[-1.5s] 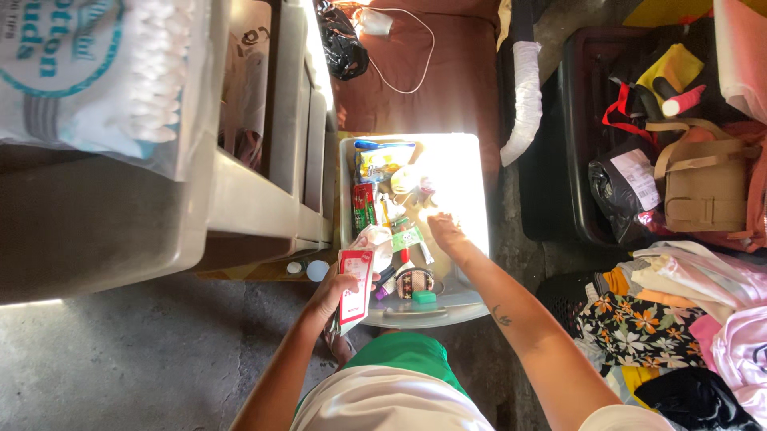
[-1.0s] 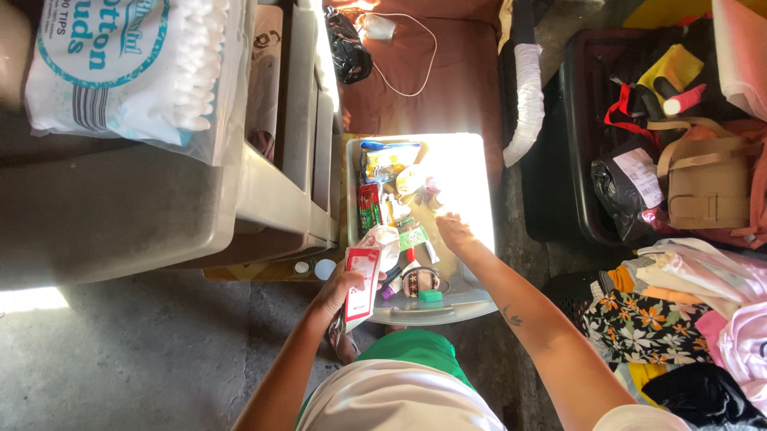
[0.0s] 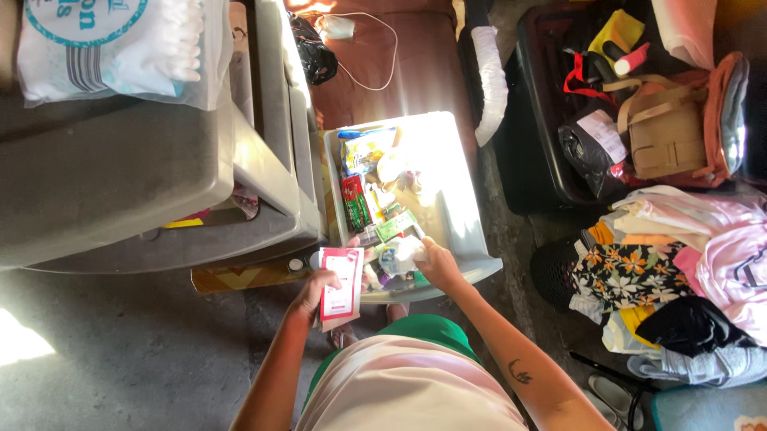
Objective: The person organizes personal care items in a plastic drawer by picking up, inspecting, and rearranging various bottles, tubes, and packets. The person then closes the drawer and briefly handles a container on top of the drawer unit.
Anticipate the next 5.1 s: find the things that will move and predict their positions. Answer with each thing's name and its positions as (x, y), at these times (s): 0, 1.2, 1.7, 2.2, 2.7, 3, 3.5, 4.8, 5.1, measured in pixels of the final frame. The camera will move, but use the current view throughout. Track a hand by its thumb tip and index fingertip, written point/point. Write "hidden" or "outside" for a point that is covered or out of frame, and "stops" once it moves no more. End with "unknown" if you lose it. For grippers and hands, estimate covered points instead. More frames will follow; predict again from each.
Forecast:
red and white flat packet: (339, 285) (381, 265) (385, 266) (435, 230) (425, 225) (424, 233) (406, 223) (434, 211) (432, 213)
white plastic bag with blue label: (401, 254) (361, 241) (366, 238) (382, 241) (396, 235) (396, 235) (370, 228) stops
left hand: (336, 284)/(357, 240) (376, 255)/(383, 234) (381, 248)/(387, 216) (391, 253)/(379, 223) (372, 265)/(374, 237) (383, 263)/(410, 238) (370, 254)/(373, 254) (364, 268)/(374, 250) (366, 268)/(378, 247)
right hand: (413, 259)/(418, 244) (388, 277)/(388, 279) (394, 274)/(400, 269) (436, 237)/(440, 233) (429, 231)/(434, 235) (432, 238)/(435, 237) (429, 257)/(427, 251) (425, 249)/(417, 235) (410, 255)/(406, 246)

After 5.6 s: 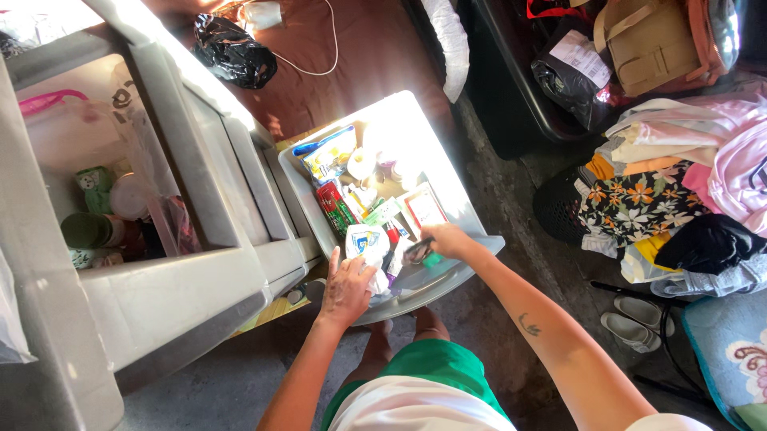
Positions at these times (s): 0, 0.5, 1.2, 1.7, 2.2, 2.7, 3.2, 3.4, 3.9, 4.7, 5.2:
white plastic bag with blue label: (367, 247) (366, 251) (361, 248) (353, 236) (356, 235) (356, 229) (355, 222) (353, 223) (347, 217) (351, 233) (347, 234)
round brown patterned case: (418, 251) (376, 201) (366, 190) stops
small green container: (431, 259) (431, 259) (417, 252) (406, 247) (391, 248) (375, 249) (358, 251) (358, 251) (358, 251) hidden hidden
white tube with purple cap: (397, 257) (397, 257) (397, 257) (397, 257) (397, 257) (397, 257) (397, 257) (397, 257) (413, 232) (402, 237) (365, 278)
left hand: (369, 283)/(374, 268) (366, 287)/(374, 274) (361, 263)/(365, 257) (340, 261)/(340, 243) (349, 261)/(350, 246) (363, 259)/(363, 241) (348, 231)/(347, 222) (347, 234)/(345, 224) (345, 230)/(345, 227) (342, 254)/(346, 242) (336, 260)/(338, 242)
right hand: (431, 244)/(423, 239) (395, 206)/(378, 188) (425, 267)/(434, 250) (411, 253)/(408, 240) (358, 262)/(358, 241) (416, 253)/(400, 245) (403, 249)/(399, 248) (407, 252)/(403, 252) (425, 224)/(422, 220) (402, 225)/(394, 215) (374, 246)/(369, 238)

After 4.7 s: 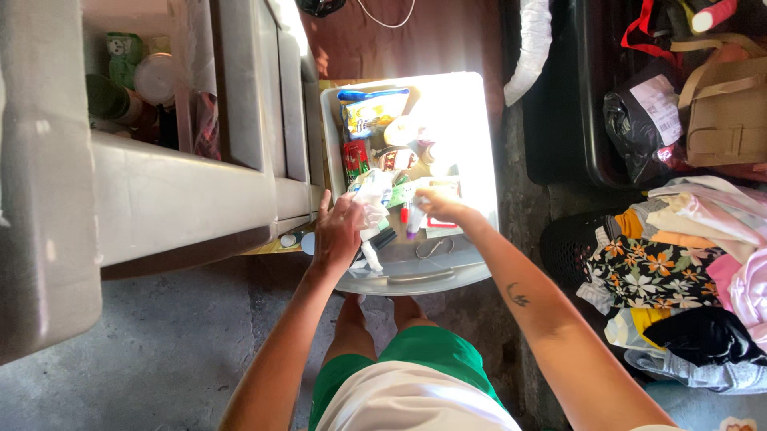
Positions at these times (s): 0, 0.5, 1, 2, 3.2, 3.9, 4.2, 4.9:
white plastic bag with blue label: (370, 195) (367, 195) (374, 204) (380, 256) (397, 234) (432, 220) (456, 229) (463, 219)
white tube with purple cap: (415, 218) (364, 249) stops
flat light green box: (401, 194) (401, 194) (401, 194) (401, 194) (401, 194) (397, 210) (395, 217) (411, 209)
left hand: (355, 213)/(364, 202) (348, 216)/(355, 200) (360, 214)/(366, 202) (368, 249)/(369, 240) (382, 233)/(385, 225) (411, 219)/(402, 200) (390, 217)/(393, 196) (401, 218)/(407, 212)
right hand: (418, 207)/(413, 195) (382, 218)/(380, 209) (438, 244)/(438, 245) (420, 252)/(414, 225) (409, 244)/(403, 203) (437, 230)/(439, 210) (463, 233)/(478, 235) (461, 242)/(472, 239)

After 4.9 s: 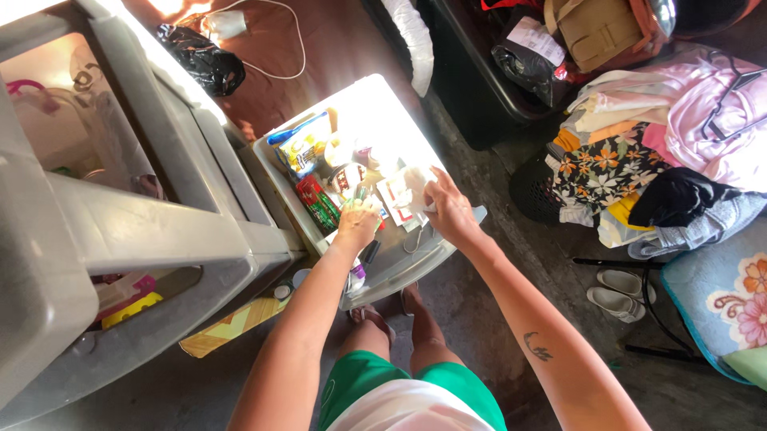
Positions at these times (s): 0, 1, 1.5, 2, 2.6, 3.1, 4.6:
white plastic bag with blue label: (418, 189) (419, 178) (440, 168) (449, 161) (436, 161) stops
flat light green box: (374, 206) (368, 207) (370, 215) (434, 211) stops
left hand: (373, 222)/(376, 214) (362, 217)/(363, 216) (363, 209)/(352, 202) (428, 227)/(424, 217) (384, 215)/(373, 205) (382, 218)/(367, 205) (373, 214)/(366, 213)
right hand: (427, 210)/(434, 201) (422, 194)/(438, 189) (442, 185)/(460, 184) (453, 180)/(465, 165) (439, 182)/(446, 164) (442, 177)/(459, 175) (445, 175)/(447, 156)

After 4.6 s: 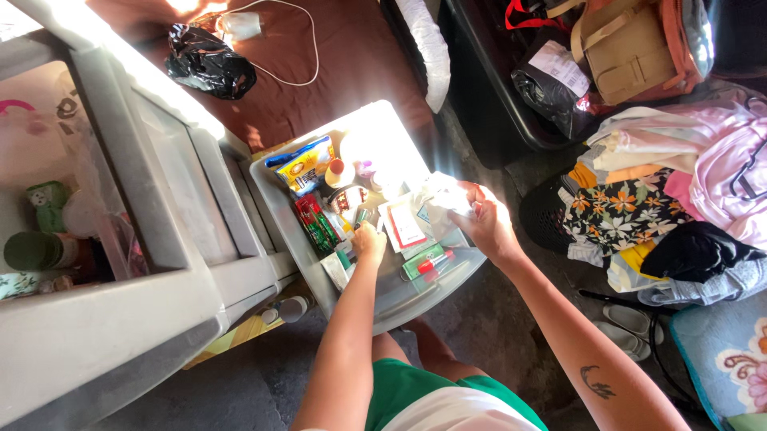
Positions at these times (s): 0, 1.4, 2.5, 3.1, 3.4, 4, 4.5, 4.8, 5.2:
white plastic bag with blue label: (442, 199) (393, 270) (377, 299) stops
small green metal nail clipper: (361, 217) hidden (384, 241) (382, 252) (380, 257) (387, 262) (388, 266) (393, 264) (407, 268)
left hand: (377, 231)/(371, 230) (366, 226)/(366, 225) (389, 261)/(379, 234) (378, 260)/(375, 250) (378, 263)/(371, 257) (381, 264)/(383, 248) (387, 271)/(390, 247) (393, 272)/(394, 266) (377, 283)/(374, 268)
right hand: (450, 213)/(455, 192) (411, 293)/(403, 272) (393, 252)/(390, 250) (399, 275)/(397, 246) (396, 277)/(393, 259) (399, 283)/(394, 270) (403, 284)/(397, 272) (404, 283)/(400, 267) (415, 279)/(417, 271)

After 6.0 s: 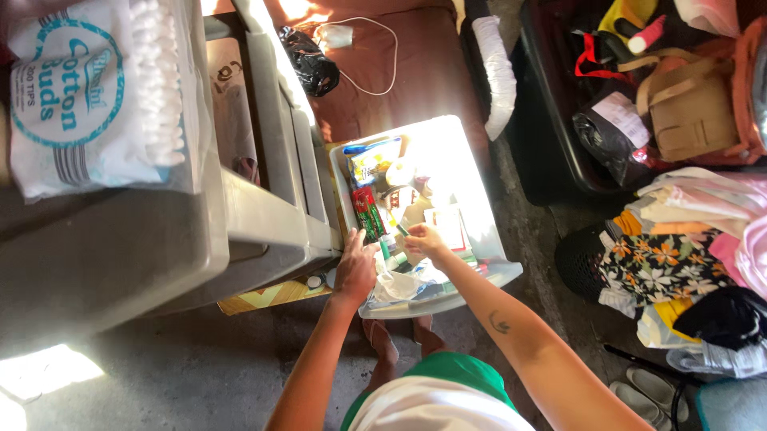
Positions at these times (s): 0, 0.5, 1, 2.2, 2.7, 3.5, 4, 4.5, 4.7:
white plastic bag with blue label: (399, 283) (399, 283) (399, 283) (426, 240) (421, 230) (394, 289) (318, 302) (296, 316) (330, 289)
cream bottle with round cap: (341, 284) (341, 284) (341, 284) (341, 284) (341, 284) (341, 284) (349, 280) (387, 271) (436, 230)
left hand: (374, 257)/(377, 247) (373, 254)/(378, 248) (375, 254)/(380, 248) (406, 250)/(388, 230) (412, 243)/(397, 225) (398, 291)/(388, 270) (332, 299)/(317, 287) (333, 293)/(326, 273) (333, 296)/(325, 284)
right hand: (404, 237)/(406, 231) (383, 208)/(384, 205) (385, 205)/(387, 200) (453, 223)/(436, 219) (482, 207)/(463, 201) (415, 272)/(411, 267) (358, 294)/(338, 276) (415, 281)/(412, 250) (452, 235)/(450, 211)

